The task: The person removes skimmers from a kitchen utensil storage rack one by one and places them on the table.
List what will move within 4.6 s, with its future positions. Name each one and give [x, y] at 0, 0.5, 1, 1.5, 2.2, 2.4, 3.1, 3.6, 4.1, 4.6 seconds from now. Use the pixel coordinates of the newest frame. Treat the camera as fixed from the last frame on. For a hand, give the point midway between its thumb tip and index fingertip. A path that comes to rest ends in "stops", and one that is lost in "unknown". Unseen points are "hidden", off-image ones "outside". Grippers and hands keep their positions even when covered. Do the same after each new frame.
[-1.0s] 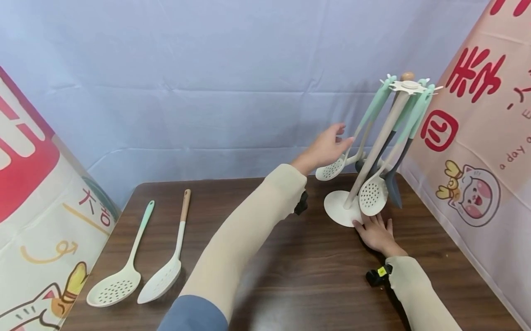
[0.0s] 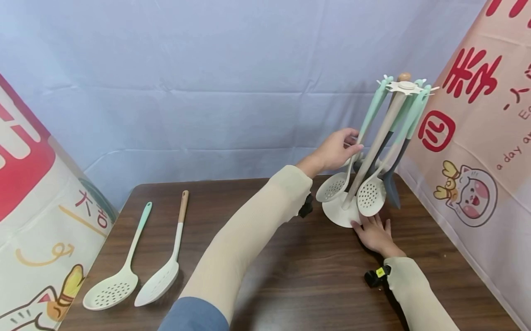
white skimmer with mint handle: [353, 158] [352, 160] [348, 155] [337, 157] [311, 161] [304, 164] [266, 178] [250, 194] [241, 207] [229, 223]
left hand: [367, 141] [368, 142] [363, 138] [350, 137] [328, 142] [322, 144] [282, 154] [265, 169] [253, 183] [241, 199]

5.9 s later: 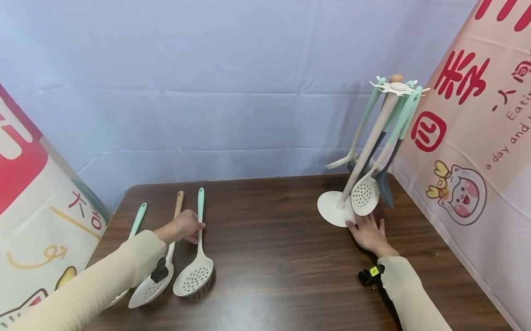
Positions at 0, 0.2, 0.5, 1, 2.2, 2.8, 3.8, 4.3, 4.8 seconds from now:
left hand: [208, 226] [208, 226] [210, 227] [208, 229] [205, 230] [207, 231] [208, 231] [209, 224] [220, 213]

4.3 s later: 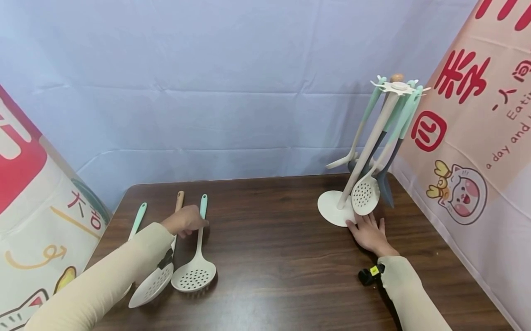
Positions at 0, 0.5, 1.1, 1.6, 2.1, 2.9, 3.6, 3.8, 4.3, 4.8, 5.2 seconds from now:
white skimmer with mint handle: [383, 155] [383, 155] [383, 155] [383, 155] [383, 155] [383, 155] [383, 155] [383, 155] [383, 155] [384, 158] [387, 166]
left hand: [209, 224] [220, 212] [244, 196] [270, 188] [303, 178] [343, 172] [370, 162] [375, 159] [390, 152] [395, 147] [398, 153]

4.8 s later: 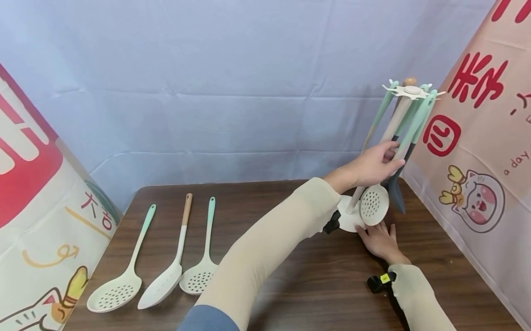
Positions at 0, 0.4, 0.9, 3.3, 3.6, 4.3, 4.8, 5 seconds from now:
white skimmer with mint handle: [396, 163] [398, 170] [399, 175] [398, 185] [378, 191] [320, 198] [291, 203] [276, 206]
left hand: [408, 151] [410, 157] [419, 155] [417, 167] [398, 169] [335, 175] [302, 182] [288, 185]

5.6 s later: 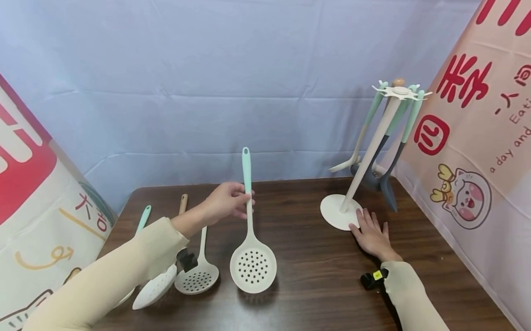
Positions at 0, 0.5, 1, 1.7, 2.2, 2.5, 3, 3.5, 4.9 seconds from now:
white skimmer with mint handle: [250, 221] [242, 235] [239, 237] [238, 239] [238, 236] [238, 236] [238, 236] [238, 239] [239, 244]
left hand: [260, 198] [251, 209] [247, 215] [247, 217] [246, 214] [245, 212] [243, 216] [245, 219] [244, 226]

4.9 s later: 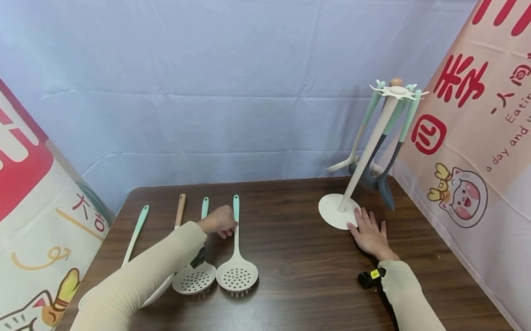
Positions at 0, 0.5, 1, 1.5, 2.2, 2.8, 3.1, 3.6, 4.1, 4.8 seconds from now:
left hand: [242, 226] [242, 226] [240, 224] [256, 207] [310, 157] [344, 136] [361, 130] [370, 118] [374, 113] [374, 128]

